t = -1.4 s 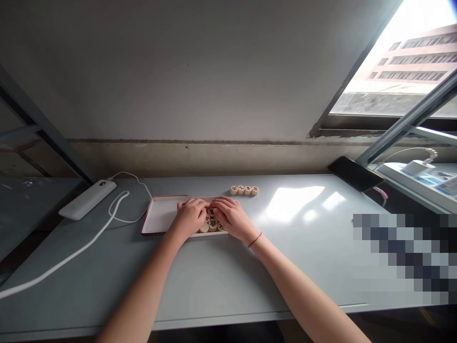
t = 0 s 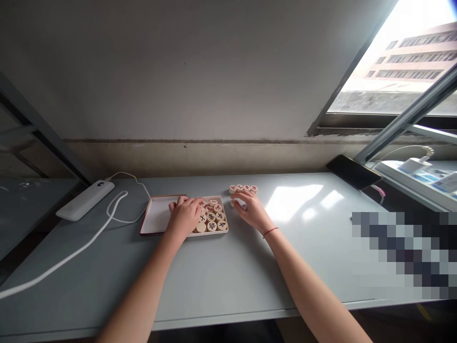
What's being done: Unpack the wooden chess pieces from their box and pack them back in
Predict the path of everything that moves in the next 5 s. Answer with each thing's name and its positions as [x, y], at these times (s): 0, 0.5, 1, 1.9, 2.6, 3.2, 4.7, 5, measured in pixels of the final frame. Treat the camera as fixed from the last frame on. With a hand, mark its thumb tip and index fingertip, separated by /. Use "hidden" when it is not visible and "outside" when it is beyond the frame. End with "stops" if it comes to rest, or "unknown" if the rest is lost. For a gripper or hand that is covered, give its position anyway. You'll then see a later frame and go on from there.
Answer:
left hand: [198, 205]/[204, 203] [202, 206]/[207, 204] [207, 203]/[211, 202] [199, 206]/[202, 209] [189, 198]/[194, 200] [191, 203]/[195, 206] [197, 207]/[198, 208] [196, 206]/[199, 208]
right hand: [236, 202]/[230, 200] [228, 205]/[219, 203] [222, 208]/[217, 206] [239, 198]/[237, 194] [237, 206]/[235, 202] [238, 206]/[235, 202] [205, 231]/[196, 229] [204, 231]/[201, 229]

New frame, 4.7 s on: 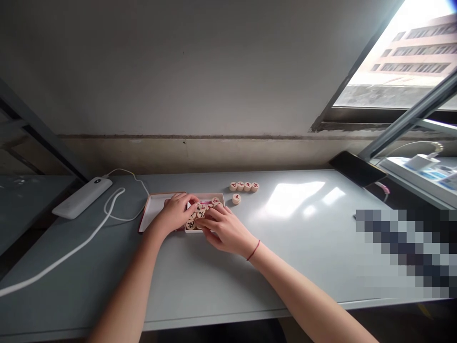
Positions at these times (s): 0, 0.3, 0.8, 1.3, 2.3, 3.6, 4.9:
round wooden chess piece, red character: [199, 224] [201, 223] [210, 218] [234, 194] hidden hidden [236, 191]
round wooden chess piece, red character: hidden hidden hidden hidden [218, 204] [242, 196] hidden
left hand: [197, 205]/[198, 206] [196, 204]/[198, 206] [197, 205]/[199, 206] [202, 221]/[203, 224] [215, 207]/[217, 200] [197, 203]/[202, 201] [217, 201]/[213, 199]
right hand: [205, 229]/[196, 227] [204, 229]/[200, 228] [214, 222]/[206, 217] [234, 199]/[232, 190] [219, 209]/[218, 201] [240, 199]/[236, 195] [219, 209]/[215, 200]

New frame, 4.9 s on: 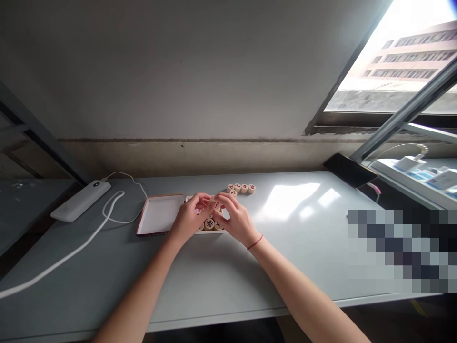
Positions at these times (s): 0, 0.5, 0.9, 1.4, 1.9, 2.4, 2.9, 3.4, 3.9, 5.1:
round wooden chess piece, red character: [216, 205] [240, 193] [241, 197] [242, 196] stops
round wooden chess piece, red character: hidden hidden hidden hidden hidden hidden hidden hidden [217, 203] [249, 192]
left hand: [214, 203]/[211, 200] [210, 203]/[209, 196] [206, 202]/[206, 197] [203, 202]/[204, 194] [203, 204]/[205, 196] [206, 208]/[210, 209] [206, 205]/[209, 207] [201, 202]/[206, 202] [203, 203]/[207, 203] [210, 205]/[210, 199]
right hand: [216, 210]/[212, 201] [239, 198]/[239, 192] [243, 198]/[245, 196] [243, 200]/[242, 194] [242, 198]/[241, 195] [214, 201]/[208, 200] [212, 204]/[206, 208] [219, 205]/[210, 204] [219, 203]/[210, 202] [249, 193]/[246, 191]

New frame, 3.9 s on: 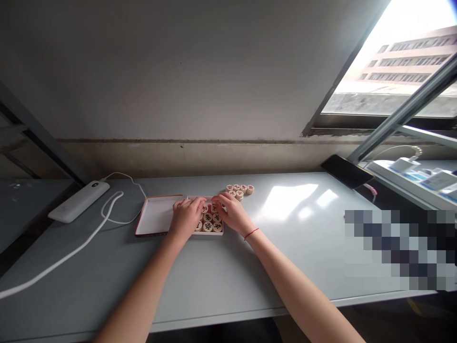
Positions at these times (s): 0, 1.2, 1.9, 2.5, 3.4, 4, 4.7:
round wooden chess piece, red character: [216, 204] [248, 193] [248, 196] [245, 194] stops
left hand: [202, 203]/[206, 204] [209, 205]/[209, 200] [214, 230]/[212, 208] [213, 232]/[213, 206] [214, 230]/[213, 205] [219, 221]/[211, 203] [219, 204]/[216, 208]
right hand: [218, 203]/[210, 203] [248, 194]/[245, 192] [249, 200]/[246, 195] [247, 201]/[239, 191] [247, 199]/[245, 190] [240, 198]/[237, 194] [230, 209]/[219, 201]

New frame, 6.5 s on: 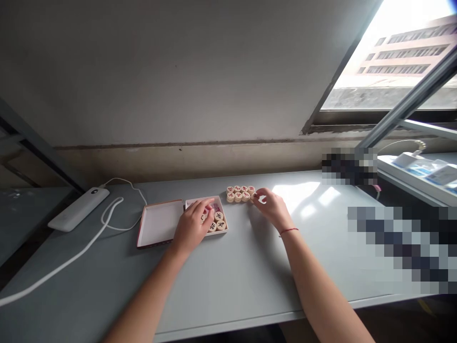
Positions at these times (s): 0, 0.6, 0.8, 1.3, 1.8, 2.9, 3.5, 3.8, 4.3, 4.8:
round wooden chess piece, black character: hidden hidden hidden hidden [219, 211] [231, 201] [233, 206] stops
left hand: [211, 209]/[216, 201] [192, 209]/[197, 212] [192, 214]/[196, 221] [194, 218]/[195, 218] [193, 207]/[193, 205] [205, 210]/[204, 205] [192, 209]/[198, 209] [190, 213]/[197, 215] [193, 219]/[197, 221] [202, 213]/[201, 209]
right hand: [256, 199]/[255, 196] [235, 200]/[230, 199] [217, 210]/[215, 214] [217, 210]/[215, 214] [221, 208]/[219, 207] [231, 206]/[229, 198] [235, 210]/[232, 206] [228, 207]/[228, 202] [212, 232]/[217, 213] [212, 228]/[209, 207]

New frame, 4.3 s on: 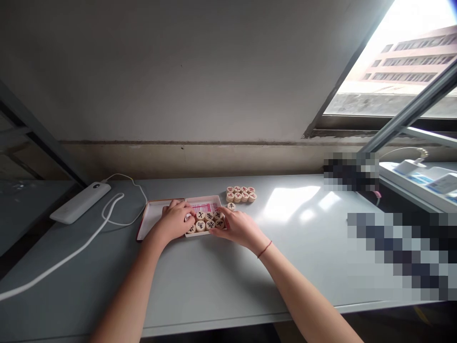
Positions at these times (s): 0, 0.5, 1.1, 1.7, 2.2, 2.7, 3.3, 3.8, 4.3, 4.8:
round wooden chess piece, black character: [218, 217] [215, 217] [221, 210] [233, 202] [232, 204] [232, 204] [231, 203] [231, 203] [231, 203] hidden
left hand: [192, 217]/[196, 220] [201, 211]/[200, 207] [203, 205]/[203, 205] [200, 206]/[202, 208] [200, 207]/[202, 209] [199, 206]/[202, 209] [200, 216]/[200, 219] [205, 210]/[206, 207] [208, 209]/[212, 209] [214, 216]/[211, 209]
right hand: [210, 231]/[216, 213] [210, 226]/[208, 206] [219, 214]/[221, 210] [233, 204]/[236, 206] [232, 208]/[234, 206] [233, 209]/[234, 207] [209, 233]/[215, 211] [212, 222]/[212, 202] [214, 218]/[211, 210] [216, 217]/[210, 208]

